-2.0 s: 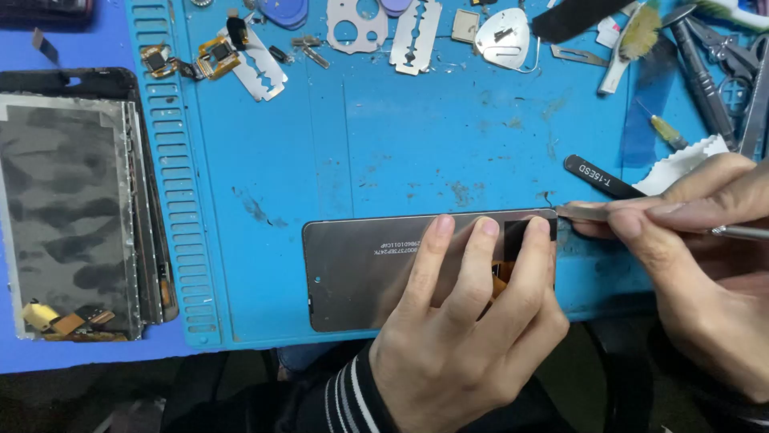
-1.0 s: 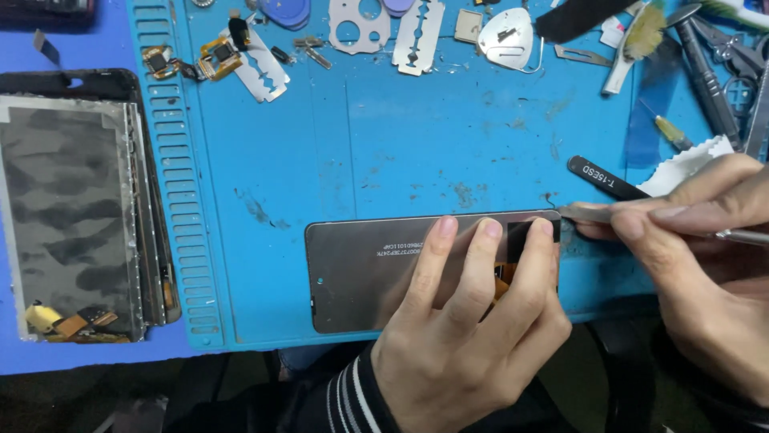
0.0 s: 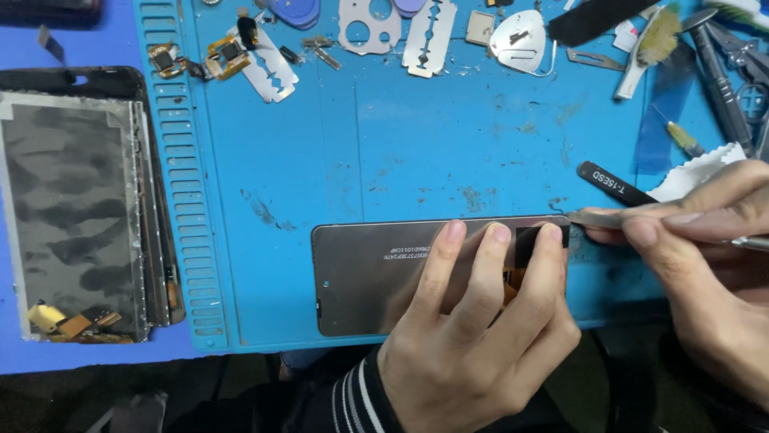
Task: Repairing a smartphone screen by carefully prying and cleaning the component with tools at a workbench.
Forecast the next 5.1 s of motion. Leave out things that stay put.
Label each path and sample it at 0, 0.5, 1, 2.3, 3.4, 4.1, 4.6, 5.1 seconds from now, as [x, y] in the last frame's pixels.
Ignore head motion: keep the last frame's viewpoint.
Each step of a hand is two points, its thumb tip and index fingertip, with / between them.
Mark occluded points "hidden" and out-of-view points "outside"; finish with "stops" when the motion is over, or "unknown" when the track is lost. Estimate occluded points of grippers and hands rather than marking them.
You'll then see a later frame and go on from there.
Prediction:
silver metal scalpel: [687, 233] [690, 236] [693, 235] [689, 211] [693, 212] [678, 207] [697, 214] [693, 217]
right hand: [627, 226]/[631, 230] [640, 228]/[642, 230] [638, 228]/[643, 233] [662, 208]/[641, 207] [663, 205]/[656, 195] [616, 201]/[632, 194] [660, 204]/[639, 214] [658, 211]/[675, 202]

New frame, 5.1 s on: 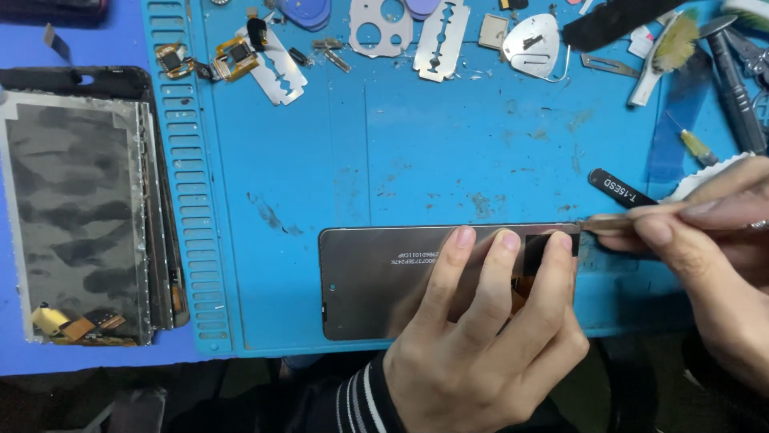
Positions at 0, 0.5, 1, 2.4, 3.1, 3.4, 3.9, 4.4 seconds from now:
right hand: [662, 219]/[679, 210] [652, 228]/[658, 237] [656, 230]/[682, 215] [637, 216]/[618, 221] [659, 215]/[623, 212] [653, 213]/[623, 218] [656, 215]/[624, 216] [663, 211]/[659, 212]

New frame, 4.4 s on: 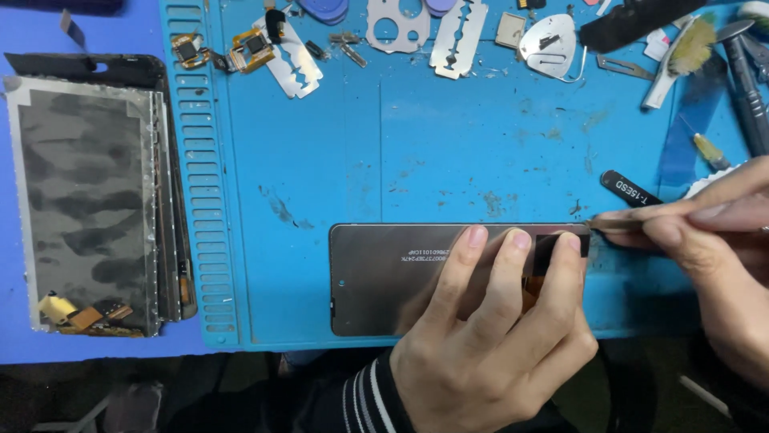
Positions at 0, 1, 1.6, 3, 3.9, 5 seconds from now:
silver metal scalpel: [702, 226] [689, 221] [679, 216] [685, 214] [674, 209] [711, 220]
left hand: [572, 293]/[567, 282] [557, 290]/[559, 287] stops
right hand: [669, 214]/[665, 216] [652, 213]/[631, 219] [634, 214]/[648, 207] [648, 209]/[650, 198] [632, 211]/[649, 198] [688, 214]/[682, 192]

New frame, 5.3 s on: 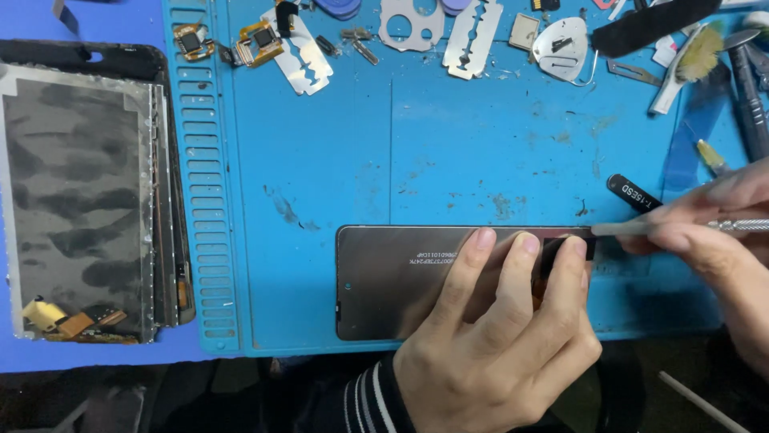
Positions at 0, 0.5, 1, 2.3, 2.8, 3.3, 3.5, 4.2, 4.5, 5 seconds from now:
silver metal scalpel: [706, 226] [699, 217] [696, 220] [680, 215] [681, 214] [694, 215] [677, 215] [664, 209] [654, 209] [646, 210]
right hand: [668, 225]/[647, 237] [658, 213]/[676, 196] [663, 219]/[685, 195] [637, 214]/[657, 195] [639, 216]/[654, 199] [657, 216]/[681, 195] [623, 214]/[649, 192] [602, 207]/[622, 205] [588, 211]/[602, 219] [575, 215]/[592, 228]

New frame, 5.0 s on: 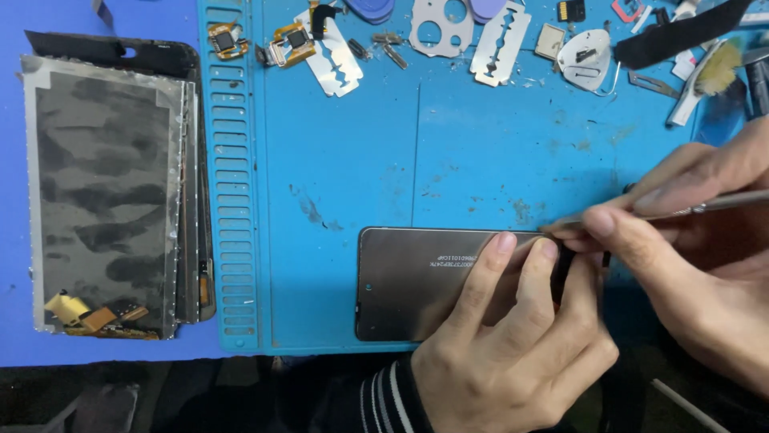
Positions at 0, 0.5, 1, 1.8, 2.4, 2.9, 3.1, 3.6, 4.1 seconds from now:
silver metal scalpel: [661, 213] [664, 214] [693, 217] [660, 214] [676, 216] [703, 220] [716, 222] [711, 220] [722, 221]
right hand: [588, 217]/[605, 230] [599, 214]/[616, 219] [647, 220]/[675, 203] [597, 217]/[653, 174] [608, 214]/[614, 230] [639, 219]/[647, 221] [667, 215]/[680, 210] [660, 215]/[661, 229] [667, 218]/[639, 225]

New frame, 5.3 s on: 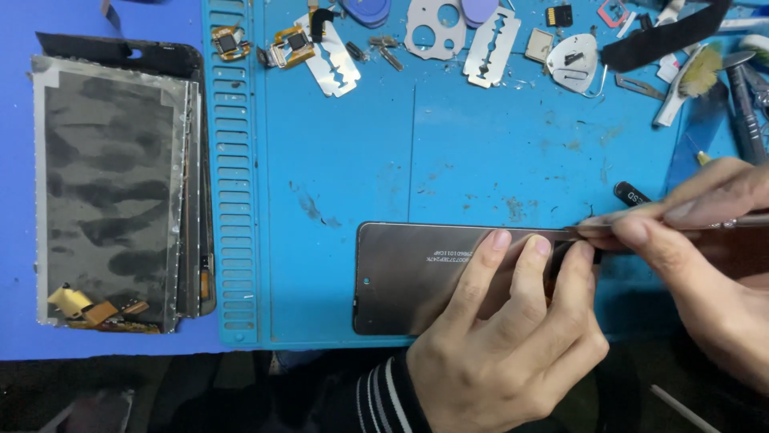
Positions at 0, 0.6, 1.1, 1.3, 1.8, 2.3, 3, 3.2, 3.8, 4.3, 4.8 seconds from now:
silver metal scalpel: [688, 225] [665, 222] [685, 216] [657, 226] [683, 225] [659, 216] [676, 226] [680, 228] [652, 228] [655, 226] [673, 231]
left hand: [583, 302]/[580, 287] [572, 287]/[580, 284] [563, 292]/[579, 279] [578, 293]/[594, 283] [547, 300]/[568, 298] [534, 293]/[532, 300] [530, 297]/[540, 305] [532, 295]/[542, 303] [528, 298]/[539, 307] stops
right hand: [630, 223]/[663, 207] [609, 219]/[639, 207] [647, 209]/[653, 210] [604, 221]/[647, 199] [621, 221]/[645, 217] [601, 217]/[601, 225] [612, 219]/[609, 244] [615, 220]/[608, 238] [581, 224]/[599, 240] [586, 221]/[603, 234] [605, 230]/[619, 244]

